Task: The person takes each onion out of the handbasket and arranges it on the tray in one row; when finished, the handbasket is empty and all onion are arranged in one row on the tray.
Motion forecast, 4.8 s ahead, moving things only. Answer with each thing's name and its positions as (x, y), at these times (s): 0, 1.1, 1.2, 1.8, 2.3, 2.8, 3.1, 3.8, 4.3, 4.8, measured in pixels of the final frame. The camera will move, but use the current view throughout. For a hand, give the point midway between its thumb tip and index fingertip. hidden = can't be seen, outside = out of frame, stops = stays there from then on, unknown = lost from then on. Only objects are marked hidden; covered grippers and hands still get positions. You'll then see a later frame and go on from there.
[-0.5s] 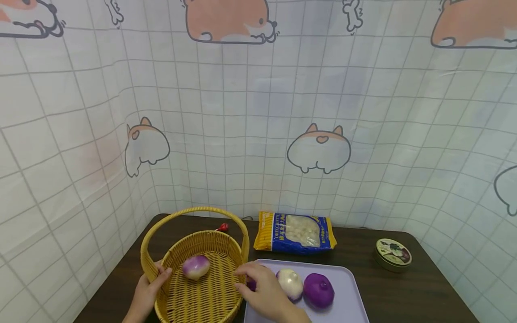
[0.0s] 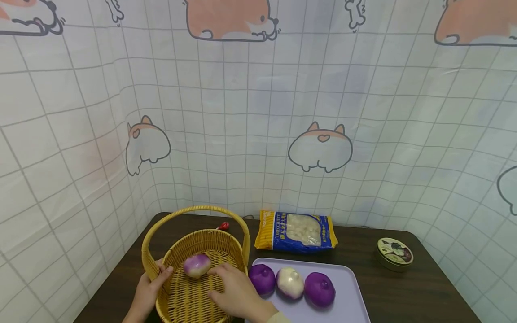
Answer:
white and purple onion: (197, 265) (195, 267) (194, 269) (191, 281) (194, 284) (201, 283) (205, 282) (220, 284) (241, 278) (262, 280)
right hand: (209, 277) (194, 264) (193, 265) (189, 277) (191, 278) (197, 279) (200, 278) (217, 280) (233, 273) (256, 274)

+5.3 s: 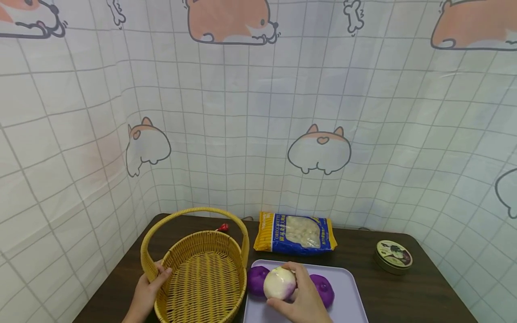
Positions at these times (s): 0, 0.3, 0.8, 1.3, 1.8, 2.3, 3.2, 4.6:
white and purple onion: (279, 284) (289, 285) (315, 271) (335, 271) (350, 279) (354, 285) (351, 295) (349, 293)
right hand: (273, 278) (282, 278) (308, 266) (328, 261) (342, 268) (347, 275) (345, 288) (347, 285)

